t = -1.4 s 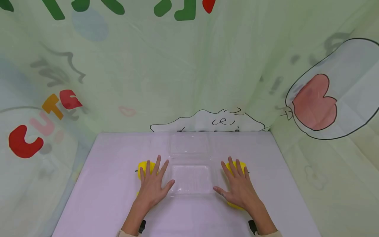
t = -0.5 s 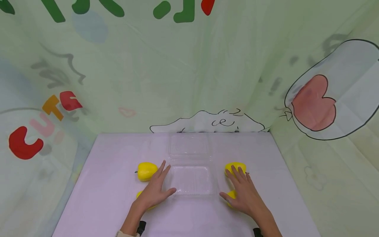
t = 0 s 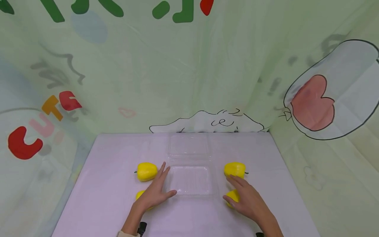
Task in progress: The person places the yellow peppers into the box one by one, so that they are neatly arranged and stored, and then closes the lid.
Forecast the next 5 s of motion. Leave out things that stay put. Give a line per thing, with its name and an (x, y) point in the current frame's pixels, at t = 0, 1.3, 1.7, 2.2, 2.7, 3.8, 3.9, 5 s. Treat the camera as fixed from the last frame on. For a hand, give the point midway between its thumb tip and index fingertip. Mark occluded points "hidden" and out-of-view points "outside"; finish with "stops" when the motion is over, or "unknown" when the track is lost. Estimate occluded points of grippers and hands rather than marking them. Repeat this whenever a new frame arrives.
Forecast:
yellow bell pepper: (234, 198) (237, 199) (237, 200) (236, 200) (236, 199) (230, 188) (230, 187) (218, 182)
right hand: (234, 186) (241, 198) (243, 199) (242, 199) (242, 197) (237, 186) (236, 185) (226, 181)

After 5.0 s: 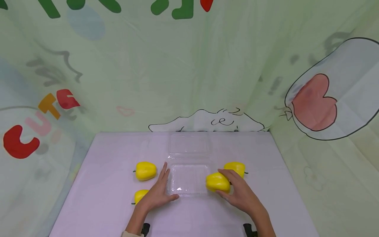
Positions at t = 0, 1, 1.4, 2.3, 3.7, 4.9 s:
yellow bell pepper: (218, 182) (209, 180) (207, 179) (204, 181) stops
right hand: (225, 181) (216, 178) (214, 178) (210, 180) (210, 182) (214, 177)

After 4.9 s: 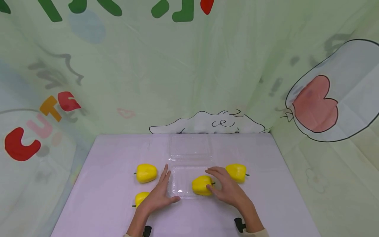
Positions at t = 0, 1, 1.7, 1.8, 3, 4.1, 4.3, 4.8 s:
right hand: (215, 179) (248, 170) (247, 171) (247, 171) (247, 171) (248, 169) (247, 168) (242, 167)

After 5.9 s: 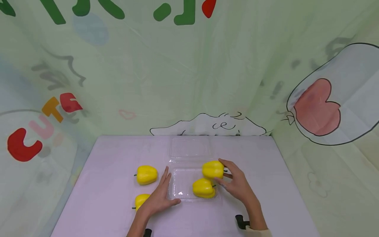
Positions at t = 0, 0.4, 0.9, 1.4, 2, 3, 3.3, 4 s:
yellow bell pepper: (213, 170) (208, 168) (205, 167) (204, 168) stops
right hand: (225, 169) (219, 167) (216, 166) (215, 166) stops

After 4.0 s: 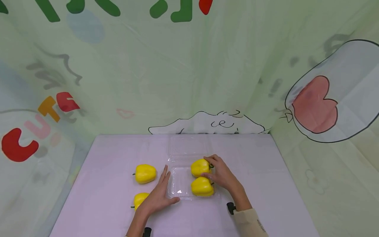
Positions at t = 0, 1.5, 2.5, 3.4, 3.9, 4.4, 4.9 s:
right hand: (211, 166) (211, 165) (210, 165) (213, 164) (219, 175) (217, 184) (216, 187)

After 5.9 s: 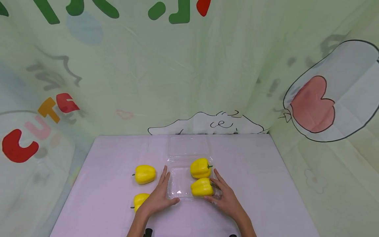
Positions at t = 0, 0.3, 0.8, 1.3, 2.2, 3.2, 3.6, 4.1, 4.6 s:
yellow bell pepper: (142, 201) (142, 201) (142, 201) (142, 201) (146, 203) (146, 203) (148, 199) (153, 194) (167, 186)
left hand: (184, 184) (184, 184) (183, 186) (166, 189) (157, 200) (156, 202) (157, 197) (162, 191) (176, 185)

